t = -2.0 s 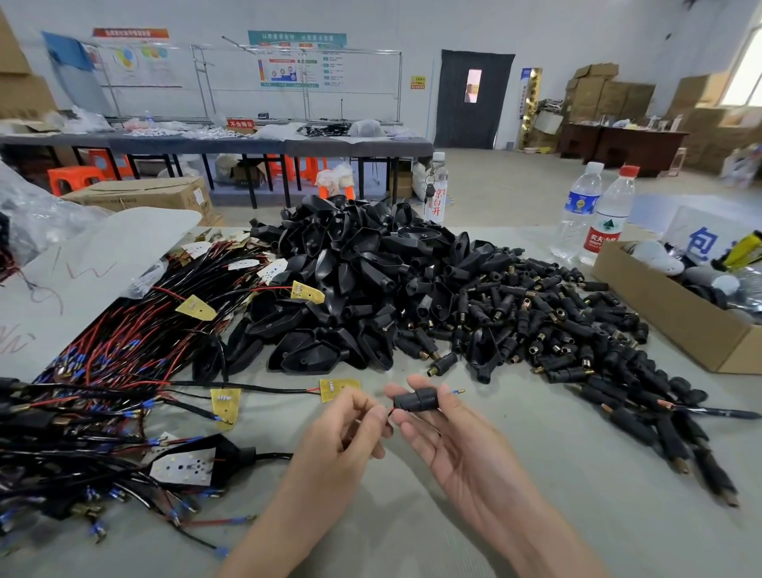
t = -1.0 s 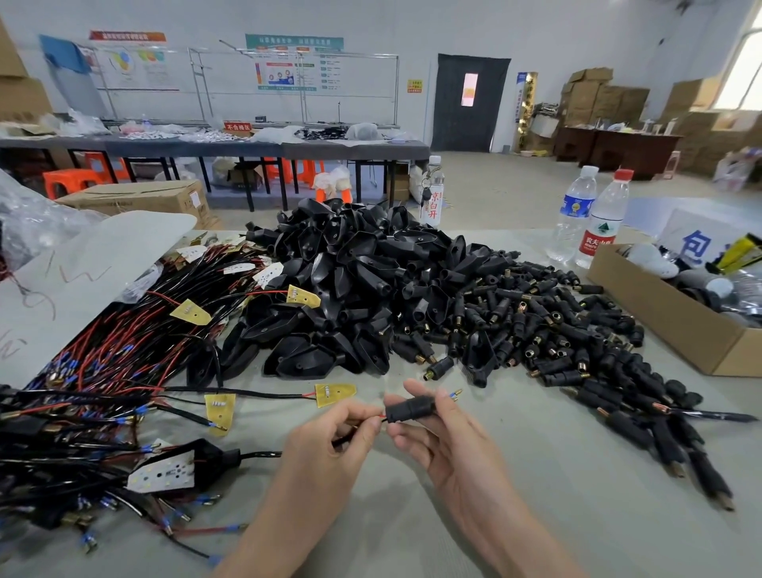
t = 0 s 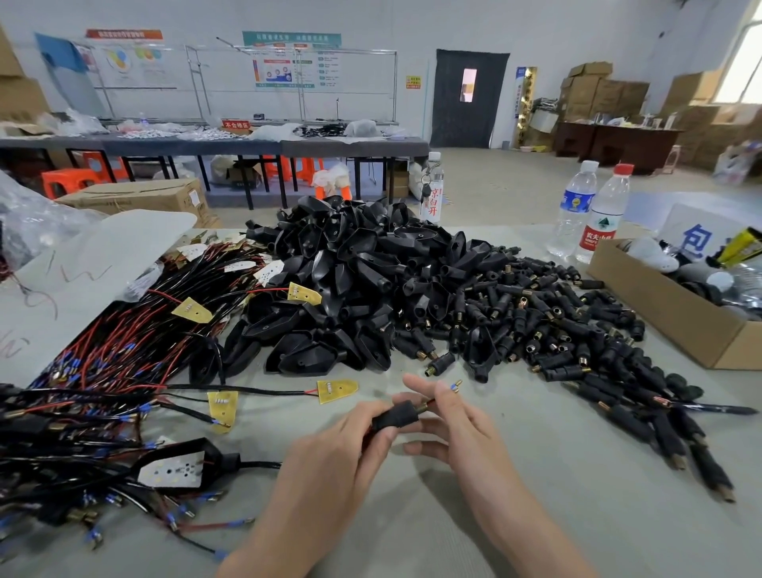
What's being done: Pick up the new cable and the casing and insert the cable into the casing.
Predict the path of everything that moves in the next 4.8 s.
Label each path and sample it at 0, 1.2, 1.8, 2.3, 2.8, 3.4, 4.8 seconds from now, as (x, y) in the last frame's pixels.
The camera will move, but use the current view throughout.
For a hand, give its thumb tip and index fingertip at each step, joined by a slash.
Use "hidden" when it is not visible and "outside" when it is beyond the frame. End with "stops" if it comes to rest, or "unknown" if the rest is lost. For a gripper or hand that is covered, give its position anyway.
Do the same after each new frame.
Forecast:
black plastic lamp casing: (200, 465) (219, 452) (224, 453) (224, 452) (224, 452) (229, 451) (243, 457)
cable with LED board: (269, 465) (272, 458) (278, 460) (278, 461) (274, 459) (366, 419) (369, 441)
black rubber threaded stem: (395, 417) (420, 407) (413, 410) (409, 410) (409, 415) (419, 403) (404, 424)
left hand: (393, 435)/(399, 409) (385, 421)/(383, 425) (388, 426)/(385, 430) (387, 421)/(386, 427) (385, 422)/(381, 427) (385, 419)/(378, 419) (396, 441)/(395, 427)
right hand: (439, 381)/(400, 377) (434, 385)/(402, 394) (431, 388)/(397, 395) (427, 389)/(395, 392) (419, 388)/(389, 409) (435, 384)/(402, 388) (435, 382)/(395, 381)

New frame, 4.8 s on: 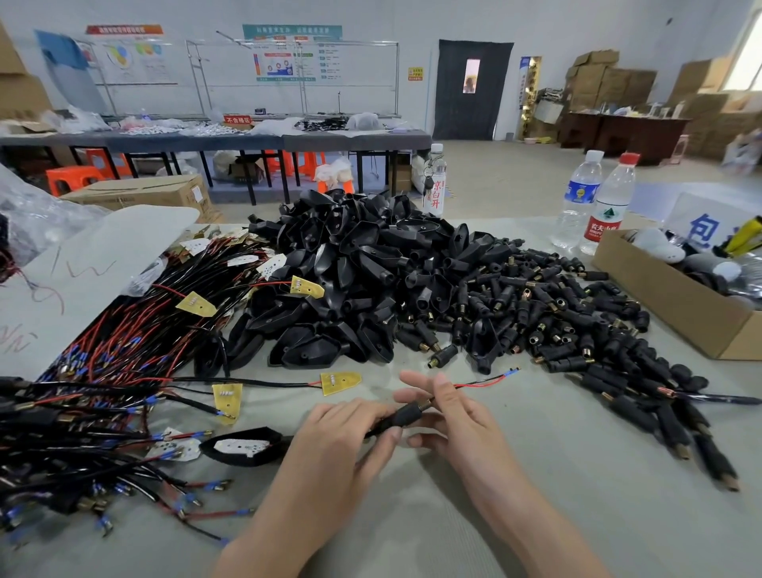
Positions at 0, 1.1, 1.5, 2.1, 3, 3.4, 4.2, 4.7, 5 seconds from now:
black plastic lamp casing: (246, 447) (348, 422) (354, 421) (361, 420) (361, 409) (362, 409) (358, 413) (360, 418) (362, 422)
cable with LED board: (371, 431) (457, 388) (478, 382) (492, 368) (496, 366) (499, 370) (474, 366) stops
black rubber threaded stem: (406, 415) (415, 405) (428, 396) (435, 394) (440, 386) (425, 391) (412, 395) (411, 401) (410, 408)
left hand: (398, 431)/(397, 418) (369, 414)/(364, 394) (371, 429)/(366, 421) (379, 435)/(367, 420) (380, 423)/(371, 413) (378, 425)/(369, 415) (384, 427)/(373, 418) (387, 432)/(370, 377) (390, 438)/(372, 376)
right hand: (437, 373)/(397, 372) (430, 390)/(413, 388) (452, 378)/(425, 376) (472, 365)/(452, 379) (472, 363)/(450, 368) (486, 362)/(476, 371) (431, 387)/(420, 374) (432, 391)/(420, 379) (430, 396)/(418, 383)

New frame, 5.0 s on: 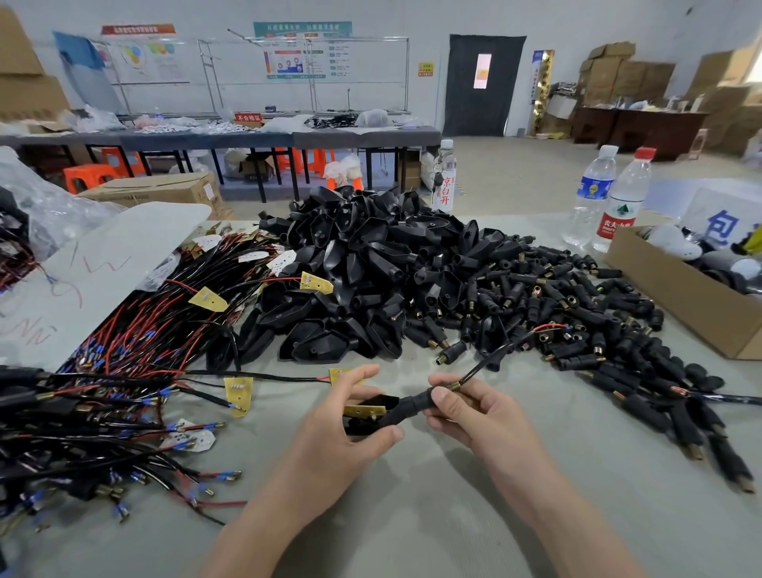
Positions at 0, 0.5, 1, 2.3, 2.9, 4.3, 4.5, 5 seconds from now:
cable with LED board: (479, 367) (483, 364) (497, 369) (493, 368) (486, 368) hidden hidden hidden
black rubber threaded stem: (418, 403) (418, 394) (419, 394) (422, 386) (416, 394) hidden hidden hidden
left hand: (398, 432)/(381, 371) (403, 427)/(391, 380) (401, 423)/(396, 387) (402, 419)/(387, 392) (400, 419)/(386, 374) outside outside (156, 325)/(166, 316)
right hand: (438, 392)/(426, 379) (450, 375)/(439, 372) (475, 366)/(466, 372) (458, 373)/(450, 367) (436, 389)/(435, 373) (51, 448)/(36, 423) (189, 436)/(169, 419) (364, 353)/(352, 338)

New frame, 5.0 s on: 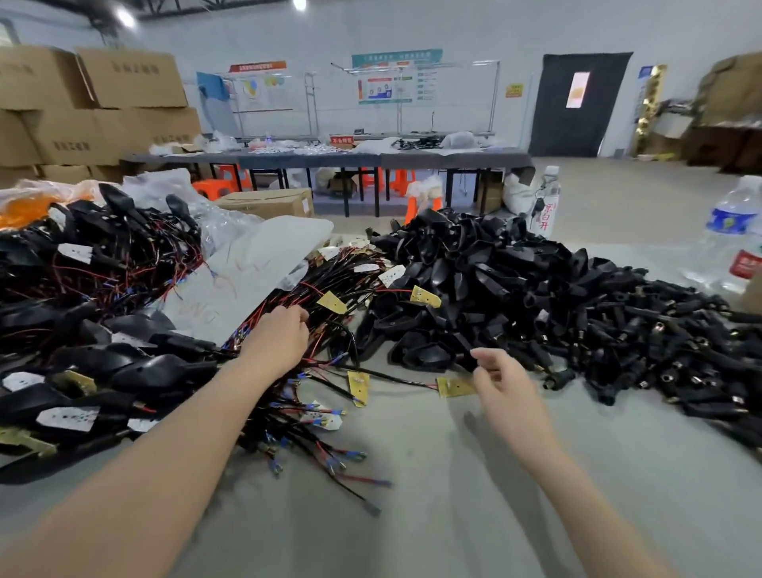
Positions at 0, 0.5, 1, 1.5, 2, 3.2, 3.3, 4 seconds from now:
cable with LED board: (371, 373) (371, 373) (370, 372) (398, 174) (366, 338) (429, 350) (427, 353) (426, 365)
black plastic lamp casing: hidden hidden hidden (492, 361) (485, 372) (535, 425) (530, 424) (519, 409)
left hand: (300, 319)/(304, 313) (315, 327)/(314, 322) (318, 318)/(319, 315) (361, 157)/(360, 154) (343, 327)/(333, 341) (441, 378)/(455, 384) (442, 378)/(456, 385) (458, 375)/(485, 383)
right hand: (478, 366)/(466, 351) (501, 375)/(496, 349) (491, 370)/(493, 353) (490, 368)/(497, 389) (483, 379)/(498, 365) (547, 404)/(527, 384) (544, 406)/(522, 388) (536, 407)/(534, 377)

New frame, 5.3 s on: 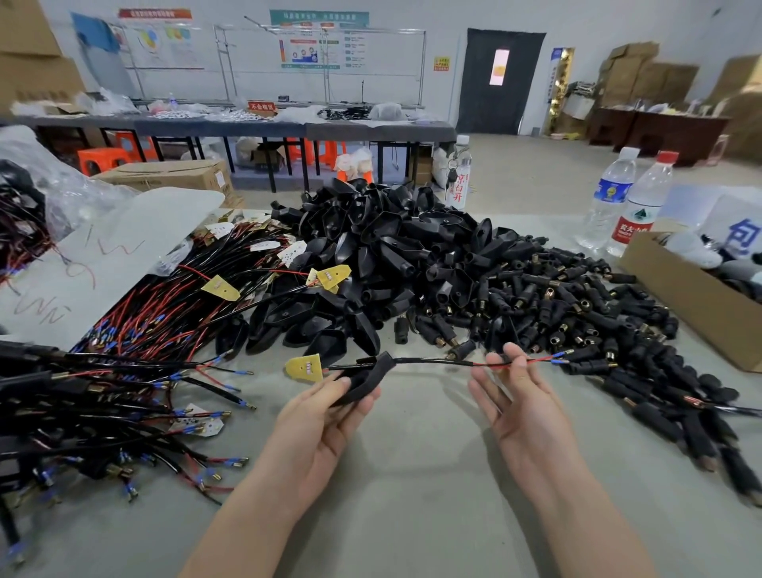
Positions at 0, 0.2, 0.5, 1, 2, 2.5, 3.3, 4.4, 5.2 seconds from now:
cable with LED board: (429, 361) (443, 369) (463, 384) (463, 375) (469, 378) (454, 390) (415, 427) (321, 450) (306, 450)
black plastic lamp casing: (364, 380) (373, 391) (371, 397) (382, 395) (371, 391) (332, 386) (298, 397) (264, 400) (264, 400)
left hand: (352, 382)/(360, 378) (363, 392)/(374, 391) (361, 399)/(366, 380) (364, 396)/(364, 368) (352, 389)/(361, 382) (308, 385)/(327, 364) (439, 426)/(444, 398) (430, 417)/(434, 410) (407, 395)/(399, 422)
right hand: (511, 358)/(497, 348) (529, 355)/(516, 346) (559, 358)/(547, 347) (451, 374)/(442, 366) (477, 365)/(467, 354) (531, 358)/(516, 352) (450, 363)/(438, 356) (438, 373)/(420, 368) (457, 343)/(475, 346)

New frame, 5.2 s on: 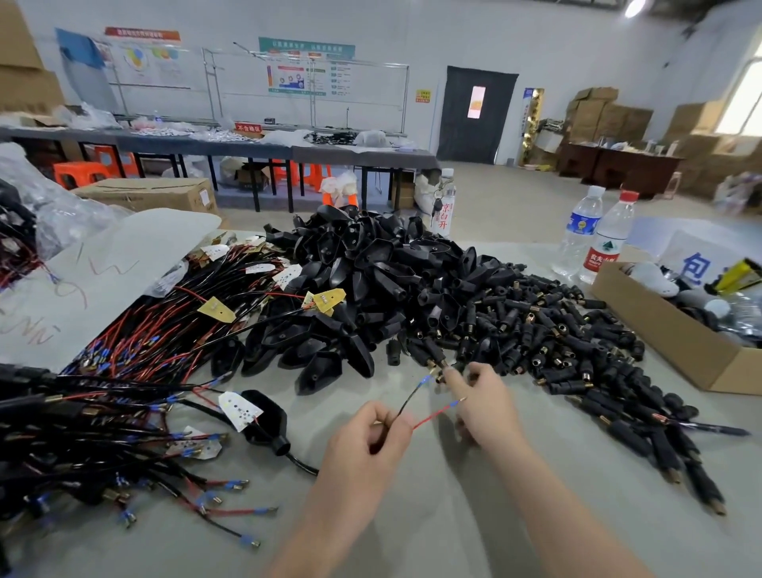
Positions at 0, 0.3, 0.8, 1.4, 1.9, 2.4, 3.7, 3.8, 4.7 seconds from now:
cable with LED board: (310, 470) (306, 468) (308, 470) (312, 463) (313, 463) (312, 460) (353, 412) stops
black rubber threaded stem: (450, 373) (449, 372) (471, 389) (463, 400) (432, 412) (418, 424) (441, 404) stops
left hand: (406, 415)/(398, 441) (404, 417)/(412, 415) (410, 421)/(409, 429) (402, 421)/(399, 437) (409, 421)/(409, 434) (406, 408)/(404, 423) (393, 423)/(389, 455) (395, 425)/(386, 454) (398, 420)/(390, 453)
right hand: (448, 365)/(463, 368) (444, 378)/(456, 371) (483, 394)/(469, 382) (477, 397)/(465, 379) (455, 409)/(439, 393) (441, 417)/(425, 411) (472, 395)/(452, 387) (472, 395)/(453, 387) (469, 401)/(450, 386)

